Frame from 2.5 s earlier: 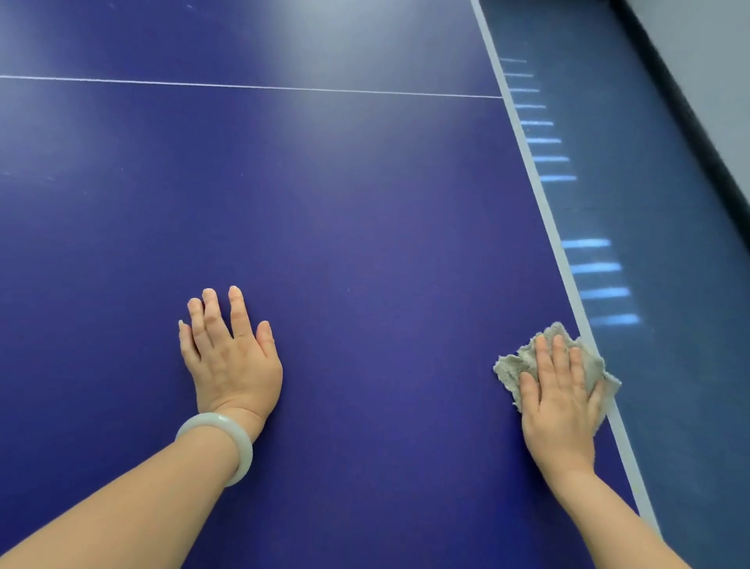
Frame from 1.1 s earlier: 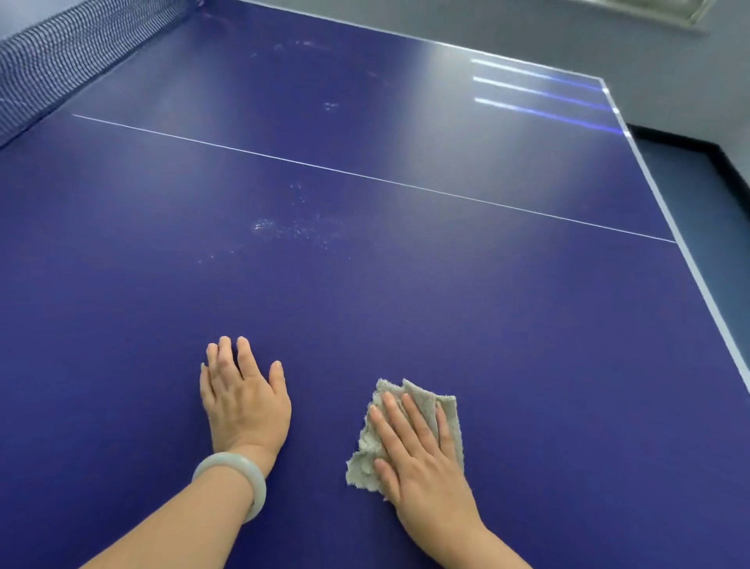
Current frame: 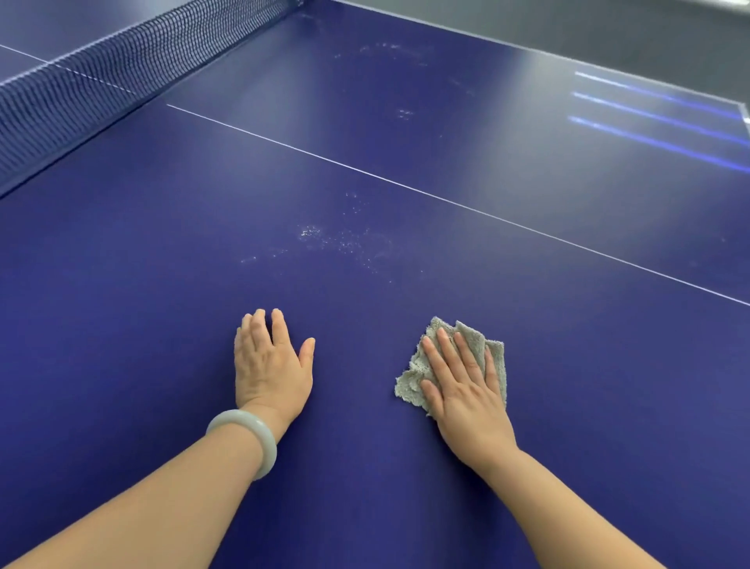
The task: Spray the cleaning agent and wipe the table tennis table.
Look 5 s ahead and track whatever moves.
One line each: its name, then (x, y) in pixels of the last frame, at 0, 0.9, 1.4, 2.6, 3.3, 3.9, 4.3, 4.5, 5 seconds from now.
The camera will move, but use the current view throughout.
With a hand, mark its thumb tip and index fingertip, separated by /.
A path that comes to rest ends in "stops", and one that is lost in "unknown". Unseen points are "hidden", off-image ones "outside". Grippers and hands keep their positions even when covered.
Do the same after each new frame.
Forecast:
grey cleaning cloth: (454, 367) (492, 234) (505, 269) (427, 317) (310, 173) (357, 233) (358, 249) (388, 284) (344, 281)
left hand: (306, 341)/(270, 313) (308, 338)/(271, 324) (306, 338)/(272, 327) (180, 267)/(161, 237) (175, 266)/(164, 249) (177, 268)/(165, 246) stops
right hand: (430, 377)/(430, 335) (467, 225)/(485, 211) (478, 262)/(494, 244) (406, 301)/(434, 286) (284, 168)/(304, 154) (329, 212)/(358, 206) (336, 245)/(354, 223) (363, 267)/(395, 256) (321, 280)/(342, 252)

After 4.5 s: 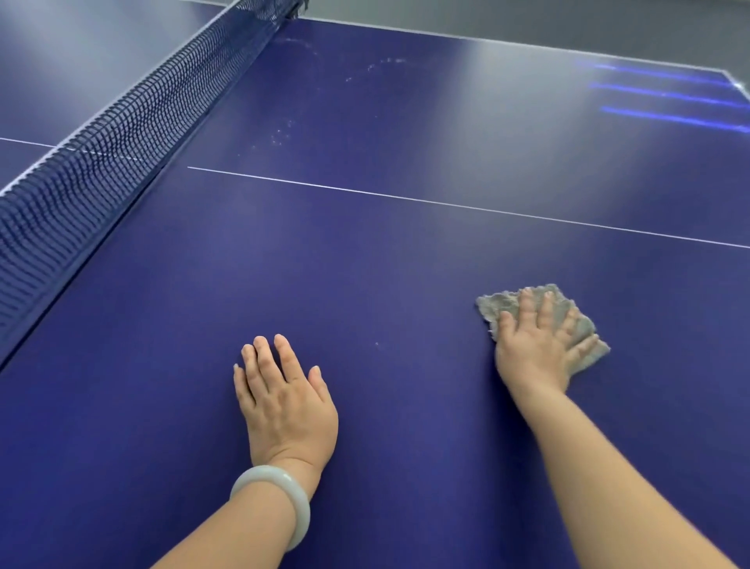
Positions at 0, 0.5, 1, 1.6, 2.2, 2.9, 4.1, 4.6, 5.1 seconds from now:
grey cleaning cloth: (543, 327) (502, 338) (458, 371) (500, 415) (608, 477) outside outside outside outside
left hand: (310, 372)/(272, 343) (310, 371)/(272, 341) (307, 369)/(272, 340) (298, 417)/(275, 366) outside/(272, 480) outside/(281, 472) outside outside outside
right hand: (510, 314)/(532, 293) (472, 342)/(482, 304) (436, 376)/(438, 334) (474, 430)/(474, 380) (576, 479)/(586, 429) (575, 566)/(609, 515) outside outside outside

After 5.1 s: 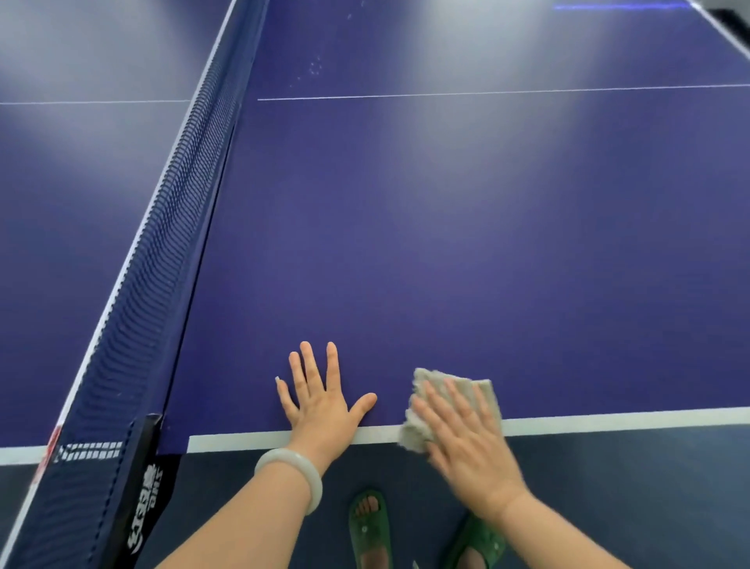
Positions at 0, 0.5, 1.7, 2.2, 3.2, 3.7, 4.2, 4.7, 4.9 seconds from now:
grey cleaning cloth: (450, 409) (488, 429) outside outside outside outside outside outside outside
left hand: (370, 391)/(323, 345) (374, 389)/(326, 342) outside outside outside outside outside outside outside
right hand: (432, 441)/(422, 395) (460, 454)/(463, 410) outside outside outside outside outside outside outside

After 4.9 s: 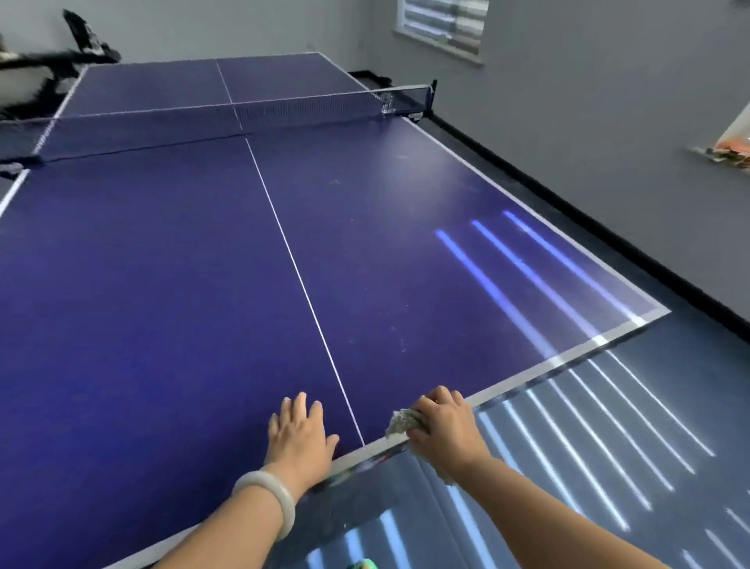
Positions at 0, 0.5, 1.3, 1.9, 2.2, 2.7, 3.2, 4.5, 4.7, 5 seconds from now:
grey cleaning cloth: (414, 431) (366, 395) (349, 385) (372, 400) (345, 402) (367, 380) (393, 347) (364, 316) (427, 288) (390, 334)
left hand: (335, 429)/(315, 395) (284, 393)/(253, 374) (280, 398)/(253, 386) (279, 398)/(251, 380) (279, 399)/(251, 380) (280, 404)/(254, 388) (325, 363)/(293, 355) (322, 363)/(291, 365) stops
right hand: (410, 423)/(411, 412) (358, 403)/(348, 376) (342, 398)/(331, 371) (359, 415)/(353, 386) (331, 413)/(330, 383) (356, 389)/(353, 361) (382, 352)/(380, 326) (357, 325)/(341, 311) (414, 288)/(418, 271) (381, 341)/(369, 323)

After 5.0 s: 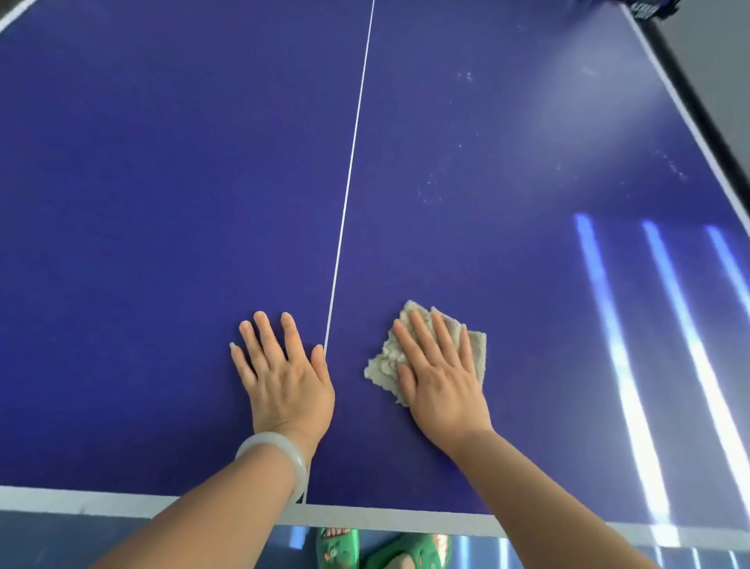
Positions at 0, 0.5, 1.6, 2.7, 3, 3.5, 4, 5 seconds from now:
grey cleaning cloth: (427, 354) (471, 448) (651, 448) (600, 355) (691, 342) (659, 420) (663, 473) outside
left hand: (313, 353)/(282, 322) (314, 352)/(281, 321) (463, 388)/(429, 352) (475, 385)/(433, 350) (473, 385)/(433, 350) (464, 389)/(430, 353) (464, 389)/(431, 353) (596, 407)/(553, 380)
right hand: (408, 359)/(406, 321) (450, 456)/(448, 407) (632, 446)/(638, 405) (585, 353)/(584, 320) (671, 334)/(678, 305) (640, 421)/(634, 380) (641, 480)/(631, 432) outside

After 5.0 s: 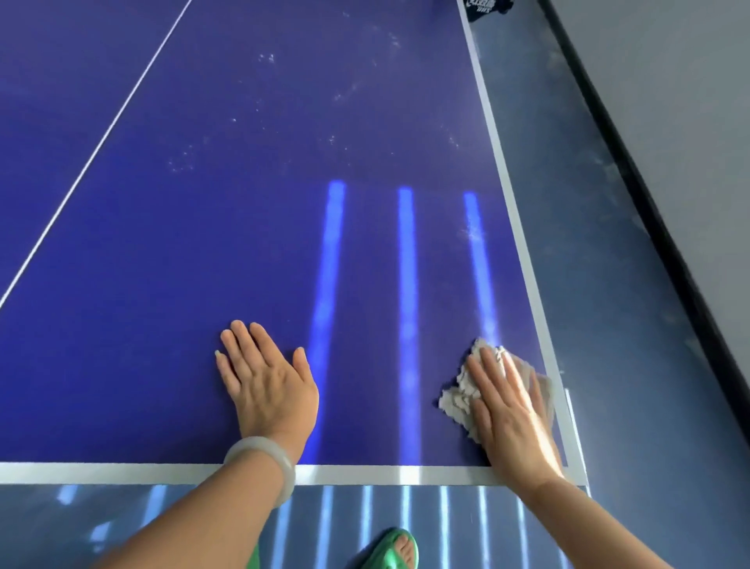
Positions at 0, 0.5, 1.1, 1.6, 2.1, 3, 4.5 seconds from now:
grey cleaning cloth: (497, 395) (505, 374) (511, 323) (420, 302) (391, 328) (444, 408) (371, 311)
left hand: (294, 357)/(250, 333) (290, 355)/(246, 332) (295, 355)/(247, 335) (296, 353)/(250, 335) (295, 354)/(249, 333) (298, 357)/(254, 332) (157, 327)/(126, 306)
right hand: (481, 394)/(475, 356) (491, 380)/(482, 342) (500, 324)/(498, 292) (403, 310)/(396, 276) (374, 339)/(361, 304) (419, 399)/(447, 367) (351, 298)/(377, 274)

